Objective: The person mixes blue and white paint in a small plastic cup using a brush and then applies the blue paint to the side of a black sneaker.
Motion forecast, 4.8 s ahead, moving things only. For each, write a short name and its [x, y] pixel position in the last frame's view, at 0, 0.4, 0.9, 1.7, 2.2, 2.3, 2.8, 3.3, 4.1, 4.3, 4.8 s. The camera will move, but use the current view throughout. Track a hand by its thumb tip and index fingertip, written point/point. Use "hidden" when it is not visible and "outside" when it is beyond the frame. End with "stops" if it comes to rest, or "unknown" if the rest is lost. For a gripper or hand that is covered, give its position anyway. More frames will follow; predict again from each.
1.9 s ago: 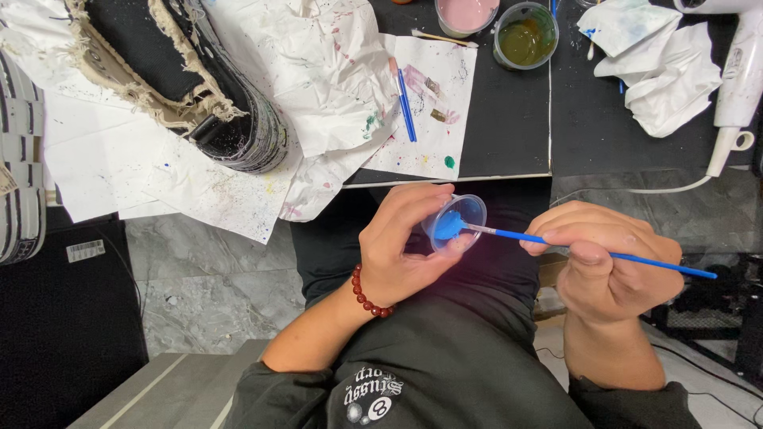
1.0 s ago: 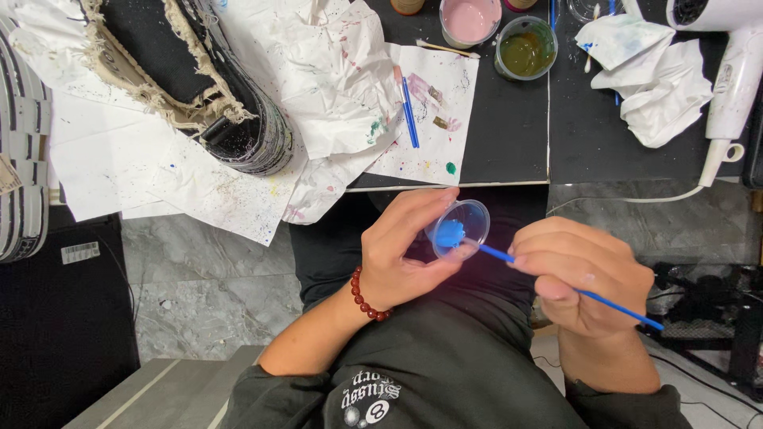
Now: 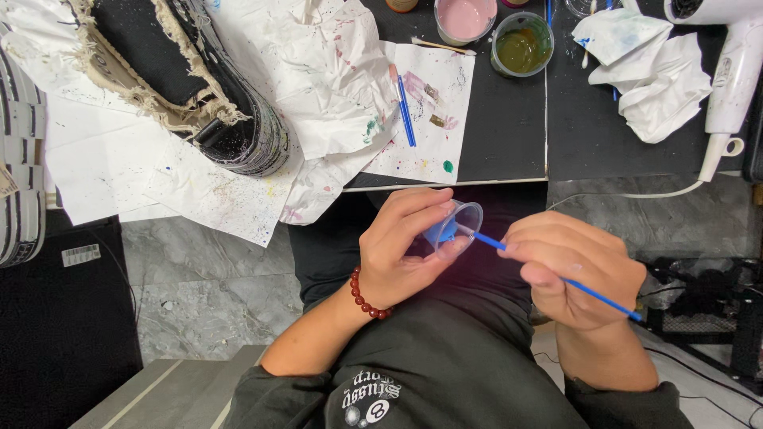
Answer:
small plastic cup of blue paint: [455, 226] [455, 225] [457, 227] [451, 224] [453, 221] [451, 222] [451, 221] [464, 207] [490, 188] [488, 194] [485, 204]
long blue paintbrush: [546, 269] [550, 267] [534, 287] [540, 275] [531, 278] [536, 269] [525, 284] [568, 247] [605, 219] [593, 260] [587, 287]
left hand: [463, 236]/[448, 204] [464, 238]/[445, 200] [465, 238]/[447, 202] [462, 232]/[441, 205] [464, 232]/[443, 201] [464, 234]/[441, 201] [461, 234]/[440, 200] [466, 234]/[455, 178] [486, 217]/[486, 155] [483, 224]/[484, 160] [479, 232]/[481, 170]
right hand: [516, 270]/[514, 248] [518, 276]/[514, 252] [506, 290]/[509, 259] [507, 260]/[516, 245] [499, 273]/[510, 247] [506, 274]/[514, 248] [495, 278]/[504, 253] [541, 249]/[537, 227] [567, 211]/[561, 202] [568, 267]/[561, 229] [547, 308]/[548, 256]

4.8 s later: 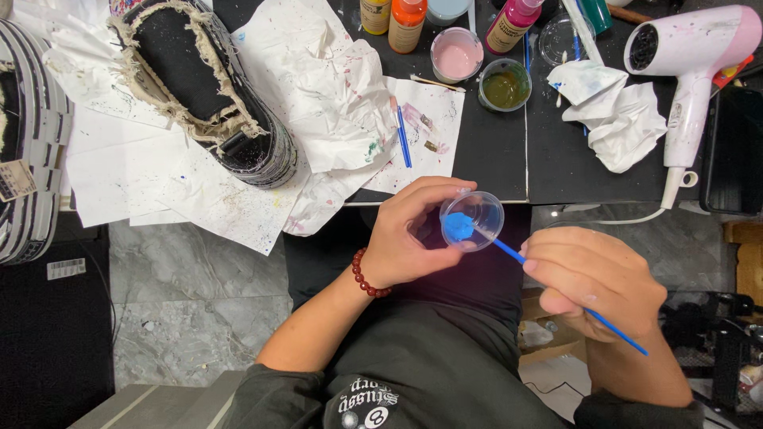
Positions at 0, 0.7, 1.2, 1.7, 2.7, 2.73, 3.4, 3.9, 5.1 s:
small plastic cup of blue paint: [471, 220] [474, 227] [472, 227] [471, 225] [470, 229] [470, 229] [473, 229] [494, 172] [497, 156]
long blue paintbrush: [558, 286] [576, 238] [573, 239] [574, 231] [575, 258] [573, 256] [581, 236] [636, 194] [341, 234]
left hand: [466, 247]/[467, 190] [467, 250]/[469, 199] [465, 252]/[469, 199] [463, 251]/[466, 195] [465, 255]/[466, 202] [466, 255]/[466, 202] [467, 251]/[464, 202] [498, 199]/[477, 130] [344, 259]/[318, 219]
right hand: [525, 304]/[525, 262] [574, 227]/[547, 223] [572, 228]/[546, 224] [597, 225]/[555, 221] [585, 255]/[554, 240] [583, 255]/[553, 240] [598, 225]/[561, 227] [697, 231]/[656, 209] [349, 245]/[344, 232]

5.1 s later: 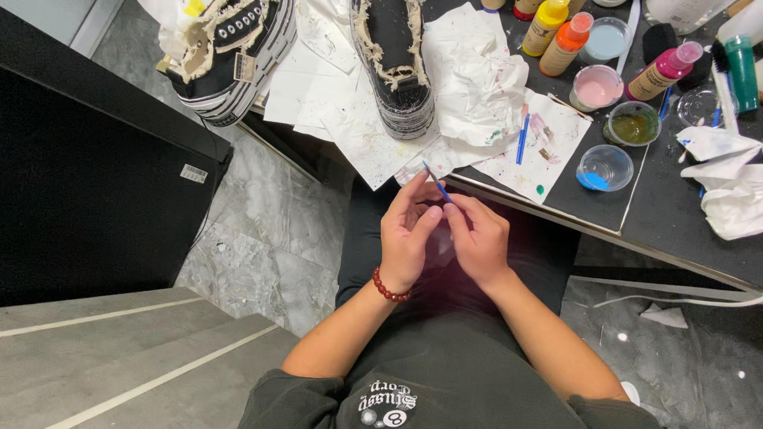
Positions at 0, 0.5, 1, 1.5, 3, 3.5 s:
long blue paintbrush: [444, 192] [446, 198] [452, 192] [457, 205] [418, 198] [414, 197]
left hand: [438, 211]/[430, 173] [436, 224]/[435, 189] [442, 228]/[436, 196] [460, 231]/[452, 192] [438, 222]/[433, 185] [421, 218]/[412, 191]
right hand: [446, 204]/[446, 192] [447, 198]/[452, 194] [453, 203]/[458, 201] [457, 211]/[462, 210] [400, 207]/[408, 218] [400, 217]/[402, 225]

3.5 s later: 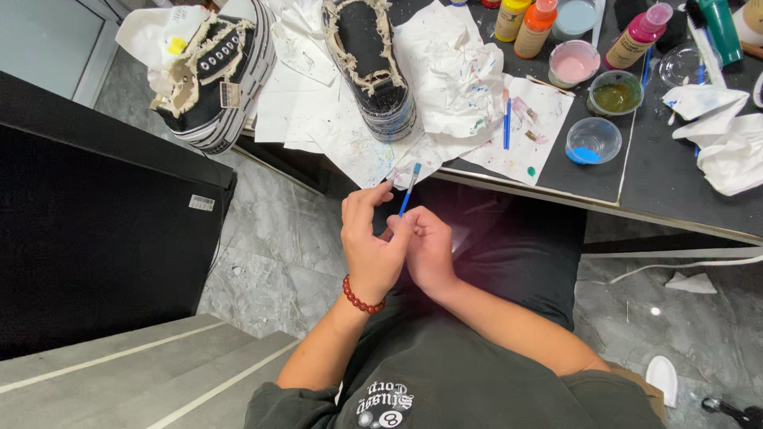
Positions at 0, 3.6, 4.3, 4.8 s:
long blue paintbrush: [405, 201] [492, 235] [512, 244] [687, 255]
paint-splattered black sneaker: [370, 62] [392, 15] [393, 39] [389, 50]
left hand: [410, 220]/[397, 195] outside outside [461, 14]/[445, 15]
right hand: [394, 222]/[397, 230] [484, 242]/[483, 244] [503, 248]/[504, 251] [669, 261]/[670, 261]

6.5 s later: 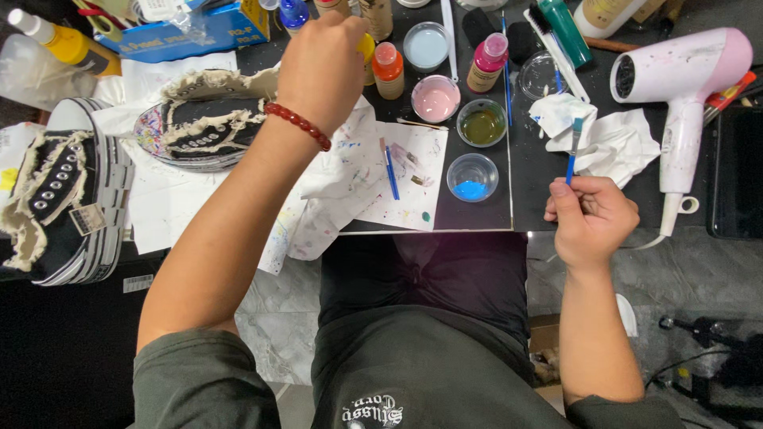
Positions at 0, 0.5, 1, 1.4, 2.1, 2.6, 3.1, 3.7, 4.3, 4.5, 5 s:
long blue paintbrush: [570, 170] [563, 177] [563, 181] [604, 191] [627, 159] [615, 166] [608, 168] [600, 166] [600, 174] [592, 172] [520, 288]
magenta paint bottle: [486, 63] [486, 63] [486, 63] [486, 63] [486, 63] [486, 63] [486, 63] [486, 63] [494, 61] [494, 58] [492, 266]
left hand: [354, 50]/[361, 26] [357, 38]/[355, 30] [359, 48]/[359, 34] [359, 45]/[359, 33] [362, 40]/[362, 31] [361, 41]/[364, 31] [362, 40]/[362, 29] [412, 230]/[391, 183] [490, 45]/[499, 27] [497, 33]/[499, 21] [494, 248]/[510, 219]
right hand: [557, 180]/[564, 184] [552, 185]/[558, 187] [554, 189]/[557, 190] [584, 195]/[587, 188] [575, 180]/[610, 128] [559, 188]/[582, 150] [579, 175]/[572, 171] [576, 176]/[562, 179] [558, 177]/[551, 175] [546, 172]/[541, 170] [469, 270]/[482, 230]

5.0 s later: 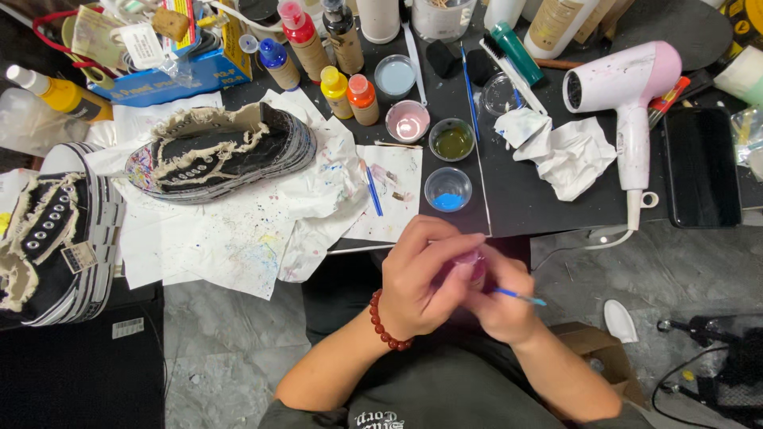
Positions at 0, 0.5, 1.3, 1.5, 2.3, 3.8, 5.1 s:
long blue paintbrush: [503, 292] [463, 311] [487, 291] [583, 209] [575, 195] [564, 201] [537, 180]
magenta paint bottle: [470, 272] [438, 288] [413, 269] [388, 218] [401, 172] [403, 173] [429, 64]
left hand: [467, 254]/[478, 226] [422, 271]/[440, 262] [439, 287]/[425, 245] [398, 237]/[392, 199] [410, 180]/[424, 160] [409, 180]/[425, 157] [449, 67]/[432, 23]
right hand: [454, 279]/[463, 239] [425, 298]/[437, 261] [435, 293]/[456, 239] [515, 220]/[518, 184] [529, 205]/[512, 188] [527, 206]/[513, 196] [535, 193]/[524, 179]

